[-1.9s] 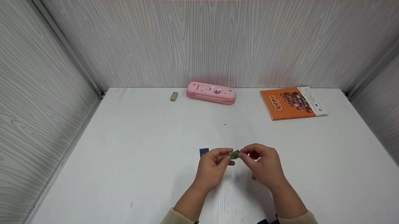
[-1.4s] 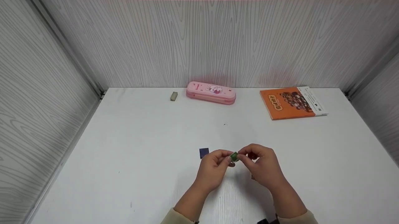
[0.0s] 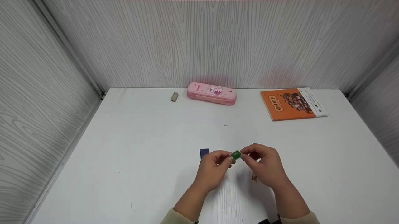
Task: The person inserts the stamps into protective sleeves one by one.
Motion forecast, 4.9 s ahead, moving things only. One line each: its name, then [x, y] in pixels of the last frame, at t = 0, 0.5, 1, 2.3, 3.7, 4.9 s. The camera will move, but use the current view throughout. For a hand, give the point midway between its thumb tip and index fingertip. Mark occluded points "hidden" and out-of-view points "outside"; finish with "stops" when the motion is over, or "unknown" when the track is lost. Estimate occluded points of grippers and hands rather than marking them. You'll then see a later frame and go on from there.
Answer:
left hand: [230, 154] [231, 156] [231, 155] [200, 142] [225, 160] [249, 171]
right hand: [237, 152] [236, 152] [236, 153] [233, 144] [253, 174] [253, 169]

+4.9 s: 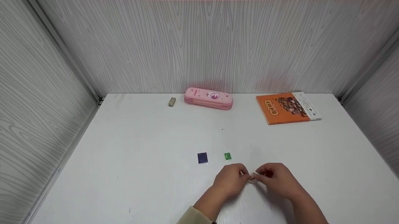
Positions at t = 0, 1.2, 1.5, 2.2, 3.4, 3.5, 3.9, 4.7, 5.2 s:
brown and white picture stamp: [253, 177] [280, 161] [279, 161] [276, 162] [262, 161] [260, 162] [256, 164] stops
clear protective sleeve: hidden hidden [254, 163] [258, 164] [249, 168] stops
left hand: [247, 174] [250, 170] [247, 160] [252, 162] [244, 168] stops
right hand: [251, 172] [278, 157] [277, 158] [275, 158] [262, 158] [260, 158] [256, 161] stops

